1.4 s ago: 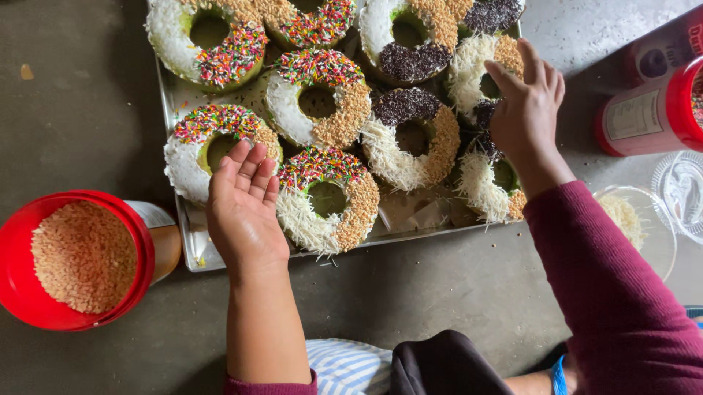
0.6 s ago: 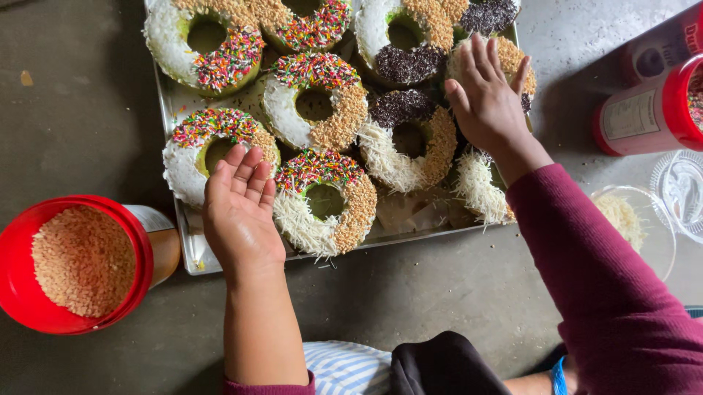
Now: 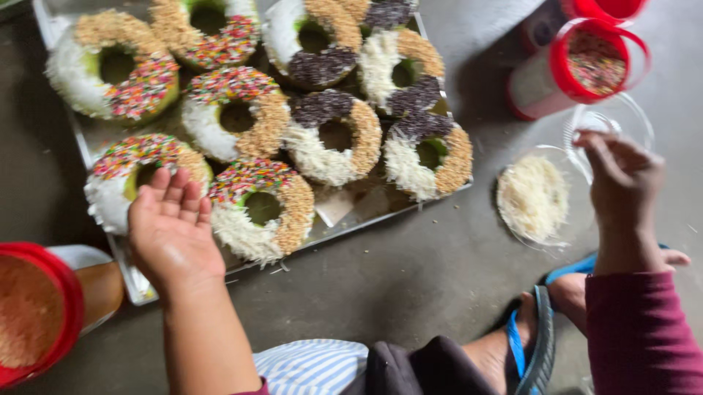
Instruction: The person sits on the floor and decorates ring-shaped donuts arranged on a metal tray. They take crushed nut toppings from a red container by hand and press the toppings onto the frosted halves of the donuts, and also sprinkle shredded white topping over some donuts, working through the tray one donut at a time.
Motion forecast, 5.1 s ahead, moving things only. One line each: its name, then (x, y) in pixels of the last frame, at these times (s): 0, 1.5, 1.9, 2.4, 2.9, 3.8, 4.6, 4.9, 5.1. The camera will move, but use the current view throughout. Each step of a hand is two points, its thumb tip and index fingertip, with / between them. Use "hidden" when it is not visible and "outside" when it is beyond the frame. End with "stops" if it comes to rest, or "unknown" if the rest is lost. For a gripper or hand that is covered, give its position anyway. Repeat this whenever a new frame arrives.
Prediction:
pinch of shredded white topping: hidden (545, 197) (454, 167) (261, 104) (241, 135) (228, 125) (211, 128) stops
left hand: (140, 192)/(163, 174) (118, 193)/(138, 171) (105, 188)/(126, 165) (118, 187)/(138, 164) (112, 189)/(133, 165) (117, 190)/(137, 165) (116, 192)/(141, 164) stops
right hand: (586, 140)/(578, 137) (528, 197)/(540, 182) (516, 177)/(515, 167) (289, 102)/(279, 102) (263, 132)/(250, 134) (245, 100)/(223, 106) (256, 93)/(223, 102) (261, 97)/(220, 101) (263, 101)/(223, 107)

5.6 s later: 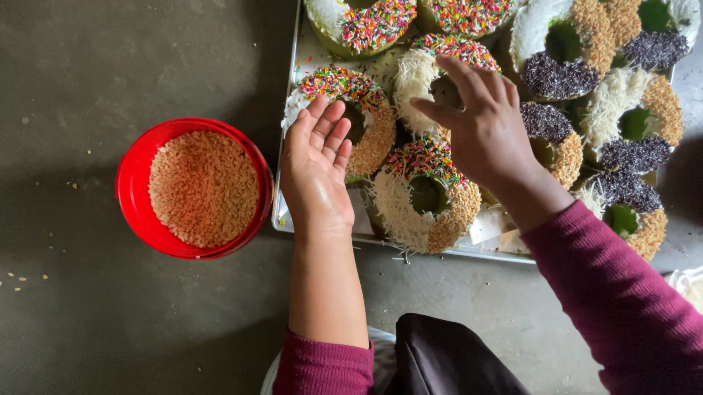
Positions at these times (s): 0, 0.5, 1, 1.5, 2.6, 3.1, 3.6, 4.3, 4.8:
red container of crushed nuts: (196, 188) (196, 188) (196, 188) (196, 188) (170, 190) (142, 178) stops
metal tray of donuts: (470, 108) (470, 108) (470, 108) (470, 108) (417, 93) (450, 101) stops
pinch of shredded white topping: hidden hidden hidden hidden (664, 287) outside (699, 327) (457, 162) (316, 189)
left hand: (300, 115)/(321, 97) (301, 116)/(320, 98) (299, 116)/(318, 99) (293, 115)/(315, 97) (198, 111)/(206, 134) (241, 114)/(228, 132) (206, 105)/(221, 104) (218, 91)/(238, 88) (191, 93)/(222, 83)
right hand: (456, 117)/(416, 105) (466, 138)/(425, 126) (393, 171)/(404, 96) (371, 127)/(393, 51) (638, 288)/(661, 268) outside (691, 327)/(685, 316) (478, 173)/(451, 159) (339, 186)/(316, 191)

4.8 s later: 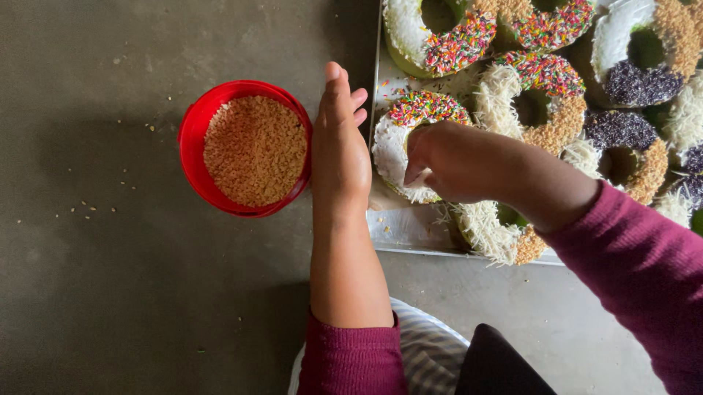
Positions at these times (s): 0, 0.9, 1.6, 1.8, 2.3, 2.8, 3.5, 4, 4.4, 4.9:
pinch of shredded white topping: (415, 181) (394, 161) stops
left hand: (331, 74)/(336, 68) (331, 74)/(341, 67) (328, 76)/(341, 66) (327, 76)/(343, 67) (333, 76)/(345, 68) (336, 76)/(347, 69) (337, 75)/(349, 66) (341, 76)/(352, 67) (339, 74)/(348, 64) (346, 75)/(356, 68)
right hand: (429, 181)/(405, 184) (409, 148)/(380, 147) (432, 153)/(392, 141) (432, 149)/(389, 134) (449, 156)/(405, 135) (427, 192)/(393, 163) (426, 179)/(393, 150) (447, 195)/(408, 172) (453, 208)/(416, 181) (458, 209)/(419, 176)

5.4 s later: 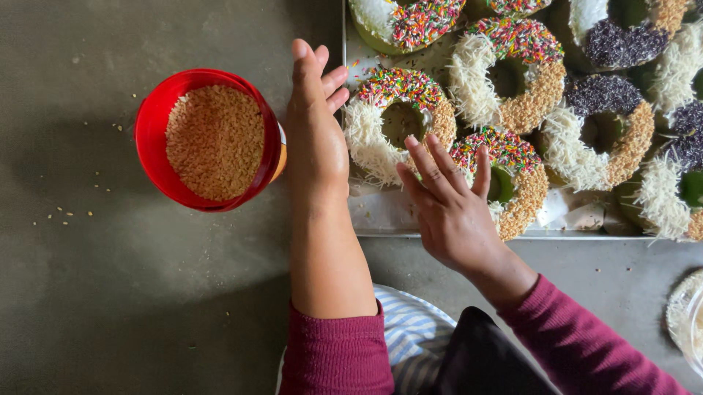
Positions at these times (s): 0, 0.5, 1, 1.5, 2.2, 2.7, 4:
left hand: (296, 56)/(313, 46) (297, 58)/(317, 51) (295, 56)/(308, 43) (300, 56)/(311, 43) (313, 50)/(340, 43) (280, 83)/(302, 56) (319, 65)/(342, 42)
right hand: (425, 204)/(399, 165) (375, 195)/(356, 145) (408, 203)/(405, 157) (377, 213)/(392, 151) outside (693, 316)/(702, 309) outside

